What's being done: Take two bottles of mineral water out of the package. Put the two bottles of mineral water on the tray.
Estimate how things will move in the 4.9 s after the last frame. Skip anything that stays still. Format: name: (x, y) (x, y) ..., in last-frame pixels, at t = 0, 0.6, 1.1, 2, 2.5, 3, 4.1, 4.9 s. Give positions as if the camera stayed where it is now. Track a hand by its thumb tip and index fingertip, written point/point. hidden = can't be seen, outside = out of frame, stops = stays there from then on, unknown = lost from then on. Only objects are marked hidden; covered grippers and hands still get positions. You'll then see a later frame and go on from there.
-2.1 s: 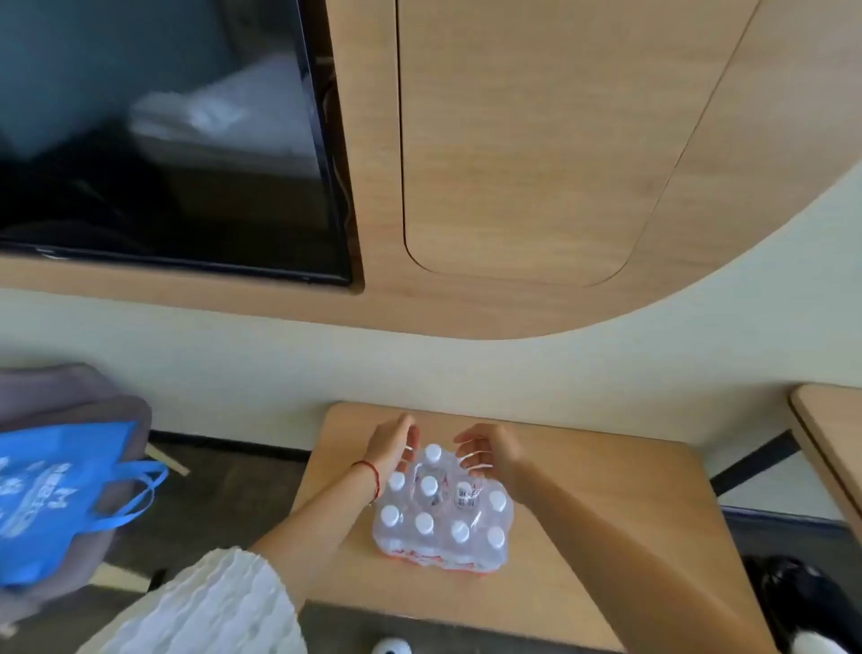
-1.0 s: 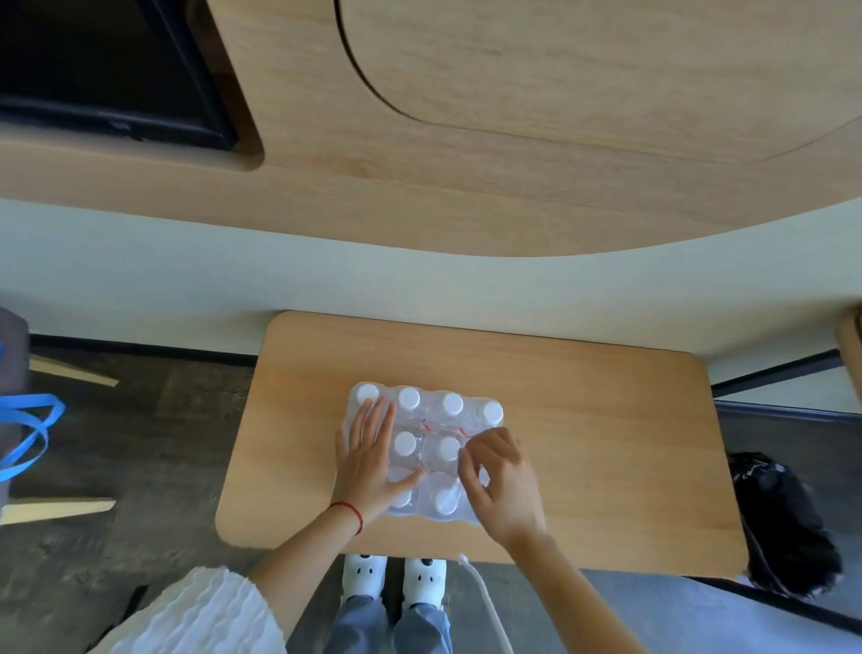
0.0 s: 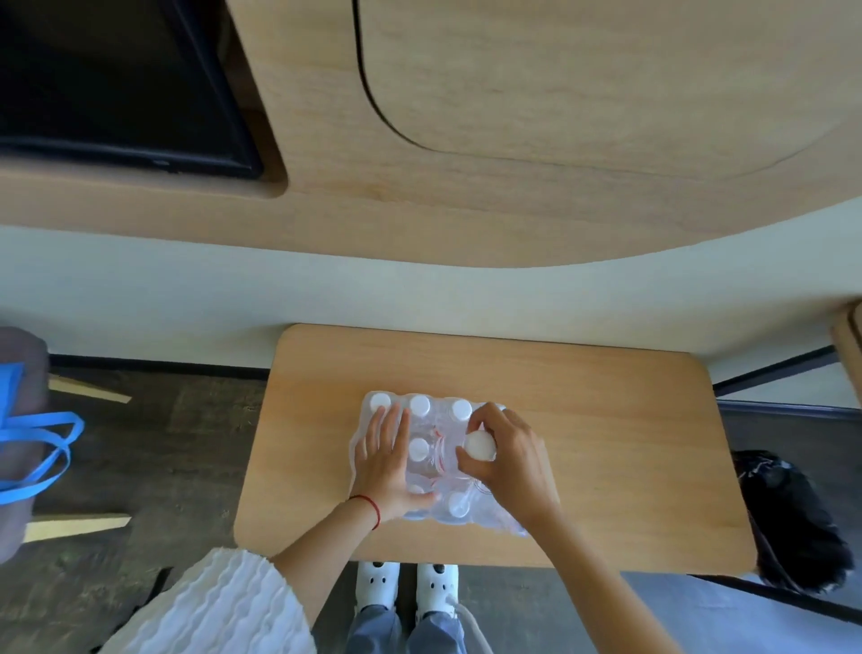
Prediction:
clear water bottle with white cap: (474, 456) (394, 425) (356, 442) (510, 407) outside outside outside outside
clear water bottle with white cap: (419, 453) (419, 453) (419, 455) (718, 534) outside outside outside outside
left hand: (443, 489)/(406, 406) (416, 463)/(411, 414) (373, 470)/(363, 418) (557, 474)/(545, 426) outside outside outside outside
right hand: (460, 453)/(475, 434) (420, 390)/(424, 372) (406, 472)/(410, 444) outside/(786, 415) outside unknown

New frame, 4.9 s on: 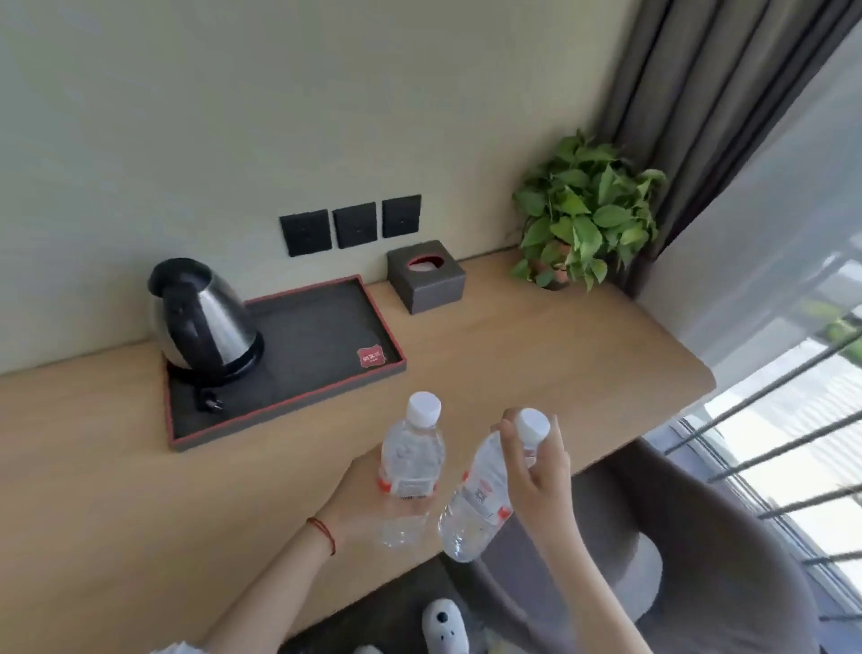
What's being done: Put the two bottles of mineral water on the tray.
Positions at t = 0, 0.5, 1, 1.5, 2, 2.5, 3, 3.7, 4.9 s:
clear water bottle with white cap: (409, 471) (345, 429) (344, 431) (347, 423) (348, 423) (346, 397) (347, 397) (341, 400) (293, 268)
clear water bottle with white cap: (488, 490) (418, 400) (406, 392) (403, 391) (389, 356) (340, 282) (326, 260) stops
left hand: (432, 504)/(429, 475) (379, 439)/(345, 417) (377, 452)/(353, 428) (377, 396)/(354, 364) (356, 382)/(345, 396) (353, 388)/(342, 398) (354, 390)/(343, 400) (369, 393)/(344, 390) (287, 246)/(282, 231)
right hand: (503, 421)/(503, 425) (407, 377)/(407, 370) (395, 376)/(393, 362) (389, 365)/(399, 340) (377, 321)/(389, 310) (330, 252)/(330, 244) (318, 218)/(316, 212) (319, 221)/(309, 210) (327, 220)/(311, 209)

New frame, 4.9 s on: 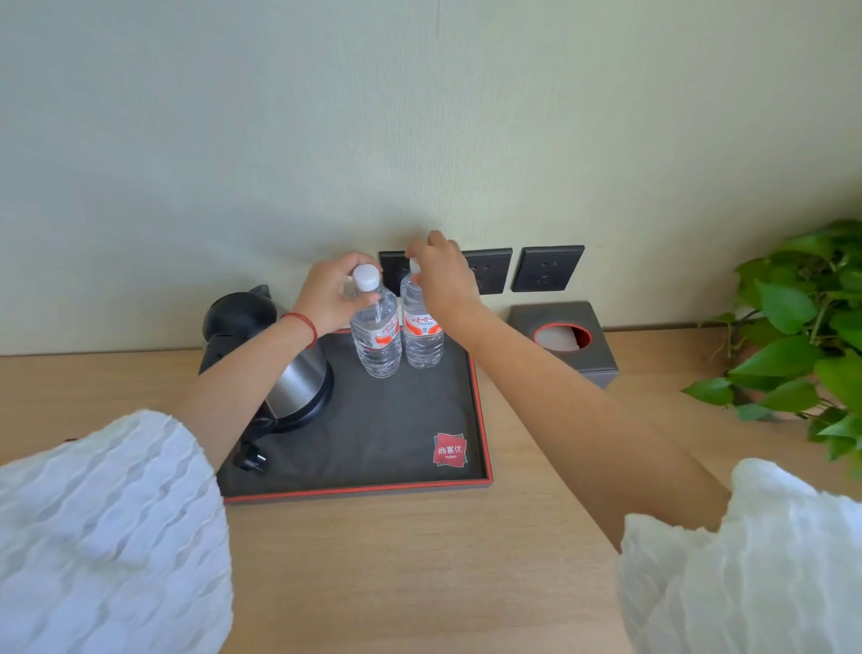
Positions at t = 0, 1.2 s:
left hand: (375, 297)/(374, 275) (370, 296)/(377, 255)

